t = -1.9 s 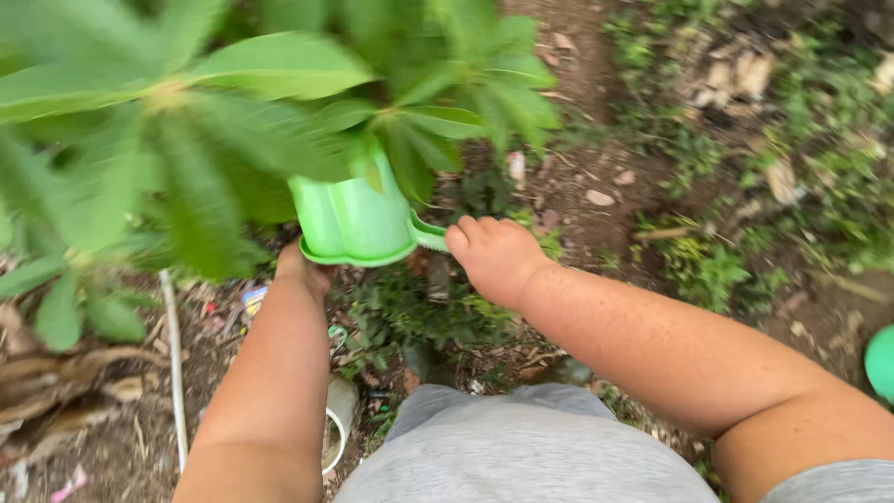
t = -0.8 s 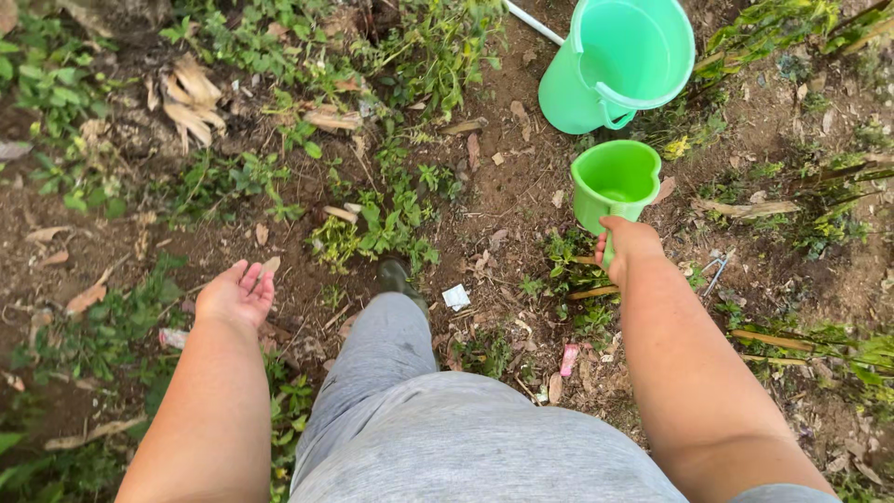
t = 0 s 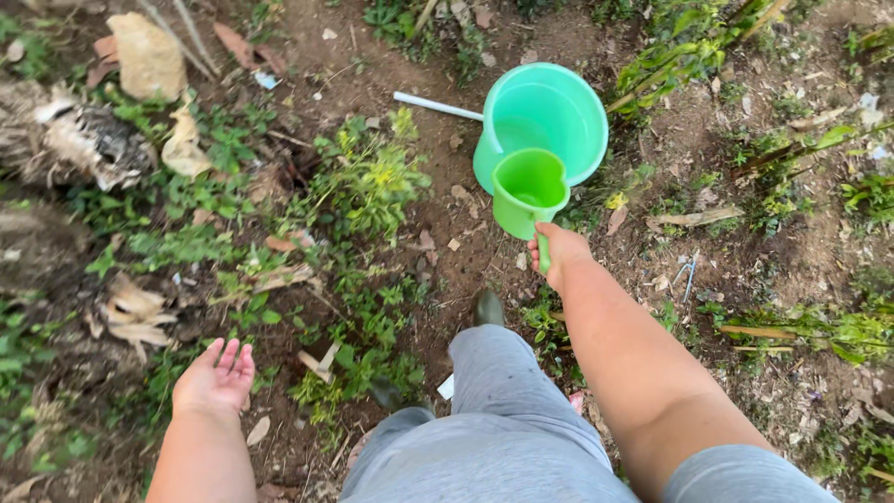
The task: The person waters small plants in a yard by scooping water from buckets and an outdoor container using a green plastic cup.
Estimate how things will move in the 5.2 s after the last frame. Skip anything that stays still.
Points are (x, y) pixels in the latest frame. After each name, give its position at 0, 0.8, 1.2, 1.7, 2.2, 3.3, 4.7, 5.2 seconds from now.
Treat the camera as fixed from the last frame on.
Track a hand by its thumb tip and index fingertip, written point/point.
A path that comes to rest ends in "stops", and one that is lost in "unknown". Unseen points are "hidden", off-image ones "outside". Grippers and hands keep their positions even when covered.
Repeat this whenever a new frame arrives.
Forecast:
green heart-shaped plastic scoop: (531, 194) (537, 142) (526, 138) (512, 134) (554, 82) (213, 488) outside outside
left hand: (217, 342)/(223, 340) (364, 264)/(365, 270) (364, 327)/(359, 324) (382, 300)/(381, 299) (395, 234)/(389, 232) outside outside outside
right hand: (538, 223)/(535, 234) (542, 153)/(544, 155) (525, 155)/(527, 156) (528, 164)/(531, 162) (582, 129)/(582, 125) (341, 408)/(323, 403) outside outside

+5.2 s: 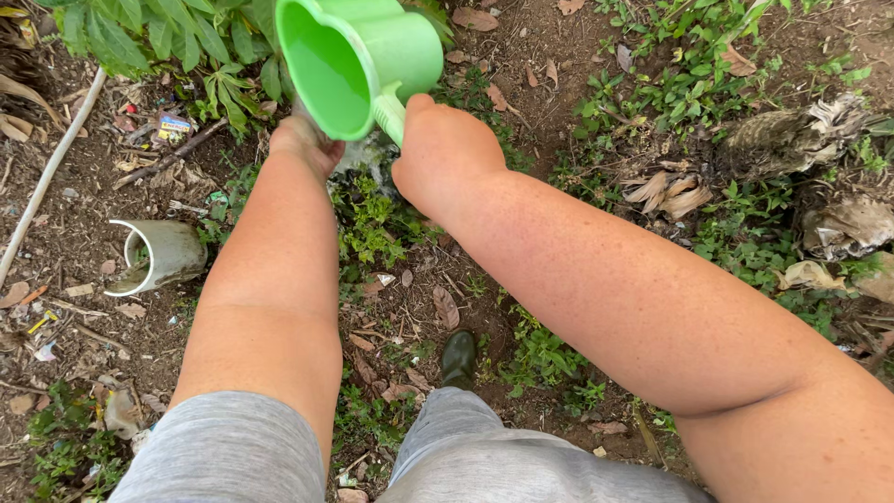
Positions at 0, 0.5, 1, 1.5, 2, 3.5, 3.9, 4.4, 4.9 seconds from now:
green heart-shaped plastic scoop: (356, 63) (393, 117) (366, 109) (305, 70) (486, 130) outside outside outside outside
left hand: (313, 113)/(322, 104) (345, 147)/(356, 146) (338, 151)/(355, 152) (294, 92)/(330, 93) (382, 145)/(385, 146) outside outside outside outside
right hand: (414, 166)/(428, 132) (445, 201)/(459, 168) (437, 202)/(437, 180) (412, 170)/(406, 145) (575, 241)/(570, 222) outside outside outside outside

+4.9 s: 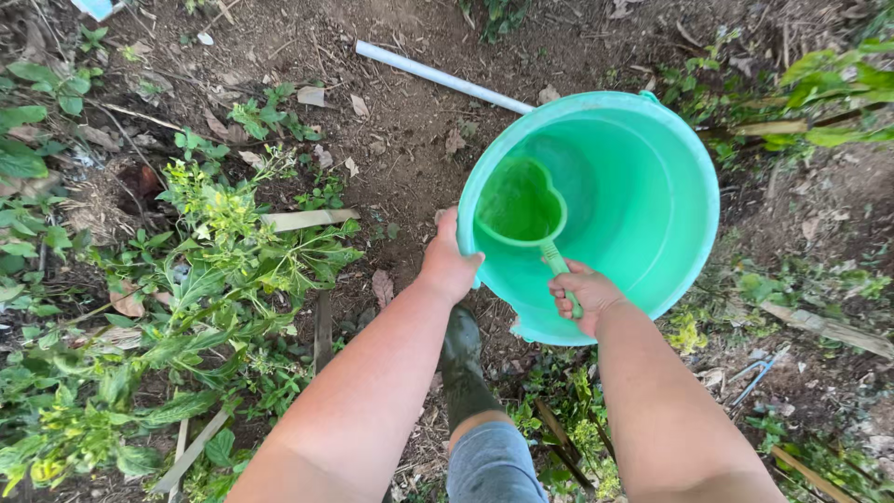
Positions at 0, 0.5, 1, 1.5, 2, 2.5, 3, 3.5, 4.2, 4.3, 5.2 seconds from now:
green heart-shaped plastic scoop: (521, 204) (626, 173) outside outside outside outside outside outside outside outside outside
turquoise plastic bucket: (587, 217) (561, 222) stops
left hand: (479, 258)/(461, 210) (465, 260)/(447, 224) outside outside outside outside outside outside outside outside outside
right hand: (549, 286)/(546, 264) (646, 328)/(636, 278) outside outside outside outside outside outside outside outside outside

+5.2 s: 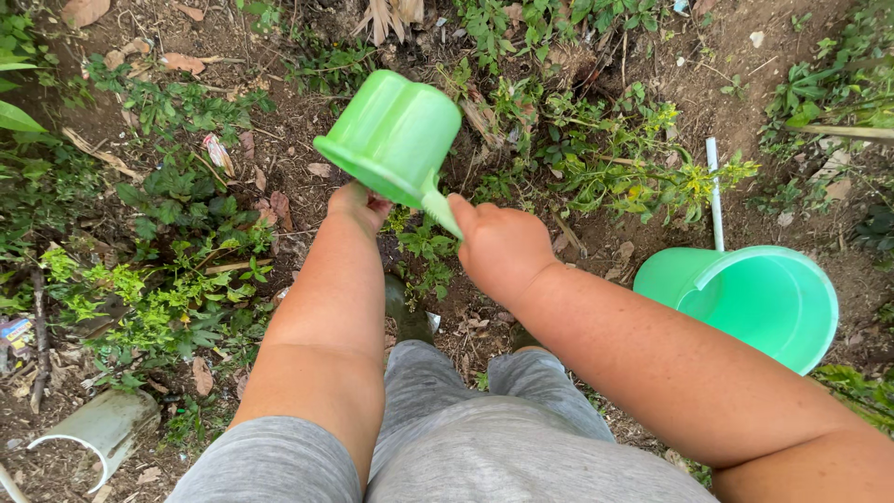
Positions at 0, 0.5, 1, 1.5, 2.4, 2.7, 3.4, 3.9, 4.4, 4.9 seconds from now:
green heart-shaped plastic scoop: (393, 137) (356, 123) (791, 112) outside (800, 351) (805, 341) (760, 335) (808, 369) outside outside
turquoise plastic bucket: (742, 305) (742, 305) (742, 305) (742, 305) (835, 342) (893, 382) outside (846, 376) (776, 313) (805, 311)
left hand: (369, 175)/(378, 177) (367, 111)/(377, 102) (517, 100)/(515, 102) (799, 246)/(794, 248) (787, 322)/(785, 309) (854, 349)/(857, 339) outside (810, 334)/(818, 323) (738, 275)/(729, 260) (852, 194)/(848, 195)
right hand: (469, 244)/(456, 200) (479, 237)/(454, 194) (715, 265)/(766, 232) (852, 394)/(893, 403) (786, 411)/(788, 392) (806, 397)/(813, 368) (740, 377)/(746, 358) (792, 433)/(774, 406) (867, 464)/(860, 438) outside

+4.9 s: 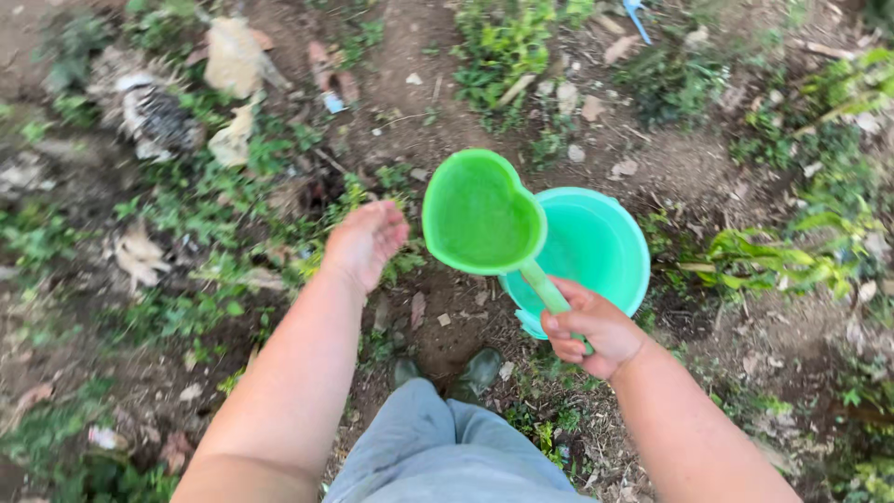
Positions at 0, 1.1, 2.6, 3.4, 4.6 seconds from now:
green heart-shaped plastic scoop: (483, 217) (252, 138) (254, 132) (269, 147) (245, 153)
left hand: (381, 208)/(389, 207) (280, 167)/(289, 165) (301, 178)/(305, 178) (308, 185)/(318, 185) (287, 199)/(298, 200)
right hand: (548, 324)/(528, 280) (315, 250)/(316, 199) (310, 231)/(315, 175) (322, 254)/(325, 200) (312, 259)/(310, 203)

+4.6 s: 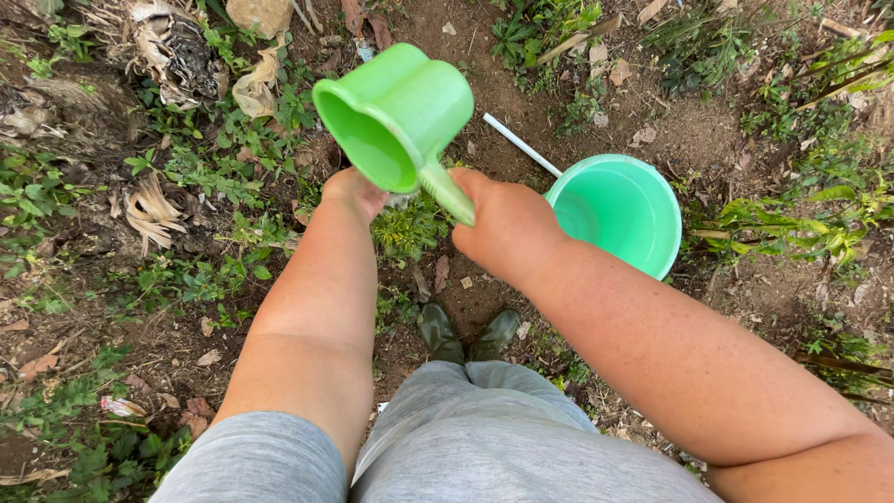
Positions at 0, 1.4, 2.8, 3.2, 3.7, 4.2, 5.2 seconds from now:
green heart-shaped plastic scoop: (395, 116) (461, 59) (779, 242) (778, 200) (708, 86) outside outside
turquoise plastic bucket: (613, 215) (613, 215) (658, 208) (689, 107) outside outside outside
left hand: (370, 162)/(376, 162) (379, 140)/(382, 147) (641, 186)/(620, 180) (645, 55)/(625, 24) outside outside outside
right hand: (465, 230)/(455, 172) (552, 200)/(540, 143) (770, 283)/(770, 282) (767, 252)/(766, 241) (737, 138)/(733, 134) (675, 13)/(664, 7) (664, 28)/(646, 2)

